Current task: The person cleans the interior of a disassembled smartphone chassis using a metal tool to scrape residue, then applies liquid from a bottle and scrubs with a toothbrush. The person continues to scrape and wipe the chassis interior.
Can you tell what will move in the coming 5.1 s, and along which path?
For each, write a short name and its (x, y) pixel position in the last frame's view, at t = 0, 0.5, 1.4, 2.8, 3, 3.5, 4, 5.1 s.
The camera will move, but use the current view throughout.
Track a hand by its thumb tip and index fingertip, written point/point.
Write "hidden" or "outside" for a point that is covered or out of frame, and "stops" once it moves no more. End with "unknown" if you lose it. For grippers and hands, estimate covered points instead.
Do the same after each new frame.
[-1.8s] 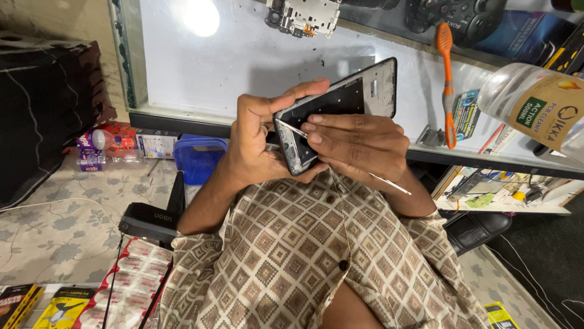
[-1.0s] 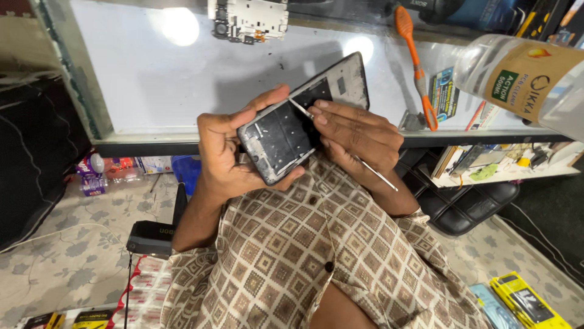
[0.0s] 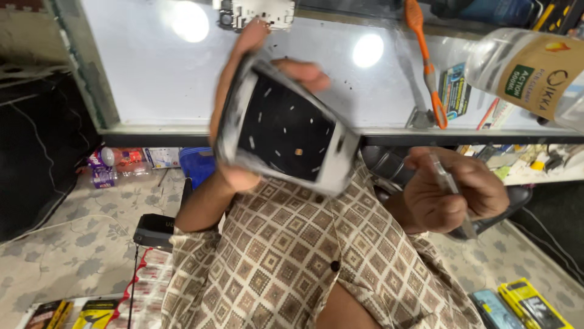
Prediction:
smartphone chassis: (287, 126) (304, 124) (318, 133) (319, 141) (318, 140) (322, 141) (320, 141) (320, 111)
metal tweezers: (450, 190) (381, 127) (397, 110) (392, 125) (386, 118) (385, 134) (389, 179) (380, 206)
left hand: (246, 177)/(258, 34) (247, 62)/(327, 16) (275, 56)/(343, 21) (254, 65)/(359, 45) (252, 63)/(356, 51) (259, 64)/(363, 49) (256, 68)/(359, 49) (251, 11)/outside
right hand: (446, 200)/(466, 164) (353, 111)/(360, 89) (365, 92)/(367, 73) (342, 124)/(343, 103) (345, 128)/(343, 109) (344, 147)/(341, 132) (342, 176)/(331, 166) (331, 211)/(323, 195)

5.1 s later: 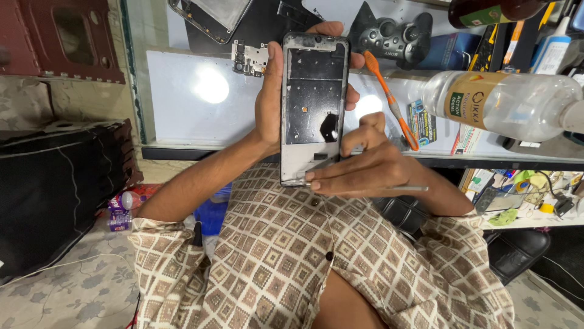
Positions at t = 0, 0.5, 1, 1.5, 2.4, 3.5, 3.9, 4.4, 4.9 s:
smartphone chassis: (314, 110) (317, 107) (272, 69) (283, 130) (278, 133) (278, 136) (276, 138) (277, 137) (252, 125)
metal tweezers: (367, 187) (370, 186) (387, 154) (370, 147) (358, 145) (357, 138) (341, 128) (343, 141) (367, 89)
left hand: (267, 41)/(335, 33) (270, 35)/(336, 28) (224, 130)/(205, 2) (301, 193)/(229, 107) (298, 187)/(231, 129) (299, 190)/(233, 128) (297, 191)/(231, 134) (294, 193)/(234, 131) (217, 150)/(165, 81)
right hand: (327, 194)/(319, 178) (335, 195)/(329, 185) (370, 141)/(366, 131) (350, 135)/(346, 126) (334, 131)/(334, 120) (324, 116)/(324, 106) (311, 111)/(309, 102) (307, 121)/(305, 112) (350, 110)/(377, 132)

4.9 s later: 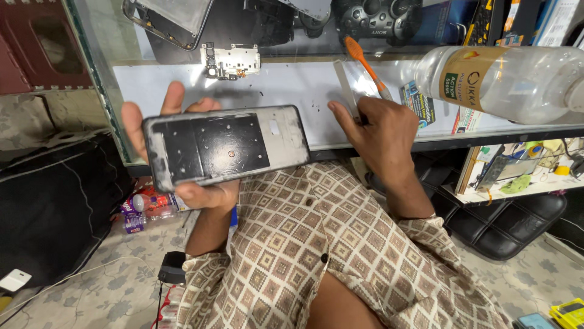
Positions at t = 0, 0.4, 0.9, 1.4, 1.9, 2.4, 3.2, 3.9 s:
smartphone chassis: (226, 146) (248, 137) (287, 130) (302, 150) (287, 147) (295, 161) (255, 165) (256, 124)
metal tweezers: (346, 90) (341, 72) (357, 56) stops
white drawer with black front edge: (352, 102) (352, 102) (352, 102) (352, 102) (352, 102) (335, 81) (336, 86) (355, 82)
left hand: (190, 182)/(130, 113) (186, 148)/(195, 73) (239, 158)/(248, 64) (251, 182)/(267, 85) (217, 169)/(217, 84) (234, 182)/(230, 103) (195, 189)/(173, 110) (198, 135)/(173, 56)
right hand: (333, 109)/(365, 129) (338, 102)/(362, 98) (336, 140)/(331, 129) (334, 136)/(346, 130) (454, 151)/(443, 152) (404, 134)/(415, 125) (403, 118)/(404, 137) (427, 123)/(426, 139)

